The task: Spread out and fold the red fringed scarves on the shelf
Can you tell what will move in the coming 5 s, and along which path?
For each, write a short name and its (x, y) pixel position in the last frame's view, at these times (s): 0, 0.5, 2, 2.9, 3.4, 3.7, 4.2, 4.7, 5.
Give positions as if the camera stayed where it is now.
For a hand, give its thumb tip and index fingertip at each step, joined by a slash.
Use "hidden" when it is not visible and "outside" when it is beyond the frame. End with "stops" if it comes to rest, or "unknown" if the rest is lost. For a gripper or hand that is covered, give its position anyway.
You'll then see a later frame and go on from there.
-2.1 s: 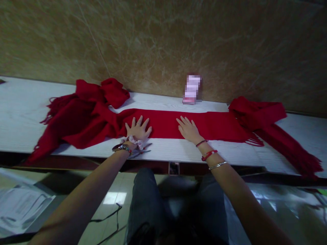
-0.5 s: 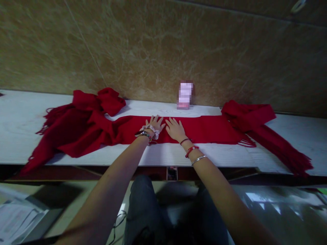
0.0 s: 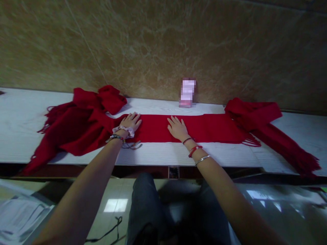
long red fringed scarf: (152, 128) (148, 128) (173, 129) stops
left hand: (139, 121)/(139, 115) (140, 121)/(139, 115) (168, 122)/(169, 116) (171, 124)/(172, 118) (170, 121)/(171, 116) stops
right hand: (169, 126)/(168, 119) (154, 122)/(154, 115) (208, 121)/(207, 116) (215, 114)/(214, 115) (215, 115)/(212, 113) (209, 119)/(207, 115) (207, 124)/(204, 118) (211, 124)/(209, 118) (198, 132)/(195, 125)

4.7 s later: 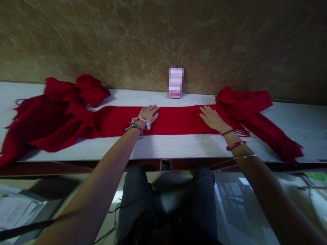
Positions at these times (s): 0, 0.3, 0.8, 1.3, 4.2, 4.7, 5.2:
long red fringed scarf: (161, 122) (162, 122) (161, 121) (151, 123) (155, 121) (155, 122) (143, 118)
right hand: (200, 115)/(198, 109) (187, 124)/(184, 117) (203, 123)/(203, 115) (164, 133)/(160, 131) (232, 130)/(227, 127) (231, 131)/(227, 127) (208, 115)/(208, 106)

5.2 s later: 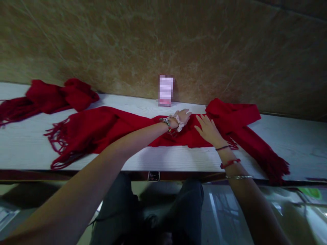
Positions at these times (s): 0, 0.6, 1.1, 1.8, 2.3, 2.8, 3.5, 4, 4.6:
long red fringed scarf: (129, 126) (113, 127) (112, 132) (113, 133) (114, 132) (113, 133) (111, 134) (110, 135) (112, 138)
right hand: (197, 126)/(198, 117) (171, 131)/(173, 122) (169, 126)/(171, 118) (172, 122)/(172, 115) (180, 123)/(180, 116) (181, 123)/(178, 119) (185, 143)/(185, 132) (190, 140)/(185, 135) (193, 143)/(186, 136)

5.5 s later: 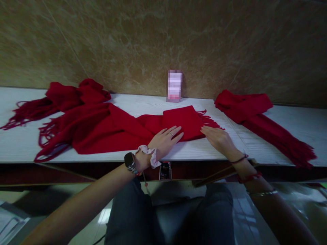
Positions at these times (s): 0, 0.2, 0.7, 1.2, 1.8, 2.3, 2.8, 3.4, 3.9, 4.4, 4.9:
left hand: (173, 142)/(182, 135) (179, 145)/(183, 134) (177, 141)/(186, 134) (176, 141)/(186, 133) (178, 115)/(179, 110) (178, 118)/(178, 111) (175, 117)/(175, 111) stops
right hand: (208, 135)/(199, 132) (206, 135)/(198, 133) (210, 135)/(201, 132) (211, 131)/(202, 129) (193, 115)/(188, 109) (194, 116)/(191, 110) (184, 116)/(182, 110) (183, 116)/(179, 111) (193, 111)/(188, 104) (197, 113)/(194, 106) (193, 116)/(189, 110)

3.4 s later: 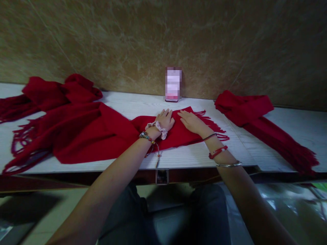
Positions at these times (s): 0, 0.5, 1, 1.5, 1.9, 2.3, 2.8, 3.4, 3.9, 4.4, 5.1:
left hand: (171, 119)/(171, 111) (171, 119)/(171, 111) (172, 118)/(173, 111) (172, 118)/(172, 110) (172, 118)/(173, 110) (172, 118)/(172, 111) (172, 119)/(172, 111) (172, 119)/(171, 111) (175, 119)/(175, 111) (175, 119)/(176, 111) (180, 121)/(180, 113)
right hand: (182, 118)/(177, 112) (193, 113)/(188, 105) (197, 115)/(193, 107) (192, 117)/(188, 111) (188, 115)/(184, 107) (202, 114)/(197, 106) (193, 118)/(191, 111) (188, 117)/(185, 112) (184, 115)/(180, 109) (186, 117)/(182, 109) (200, 119)/(197, 110)

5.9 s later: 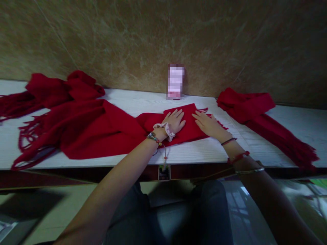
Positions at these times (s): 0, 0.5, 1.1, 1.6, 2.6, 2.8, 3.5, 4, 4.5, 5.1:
left hand: (184, 121)/(184, 113) (184, 121)/(183, 112) (180, 118)/(174, 109) unknown
right hand: (197, 120)/(193, 113) (204, 114)/(198, 108) (198, 115)/(194, 109) (194, 113)/(190, 108) (190, 112)/(186, 105) (188, 116)/(184, 110) (202, 111)/(197, 103) (187, 114)/(184, 108) (192, 115)/(190, 108) (180, 117)/(177, 111)

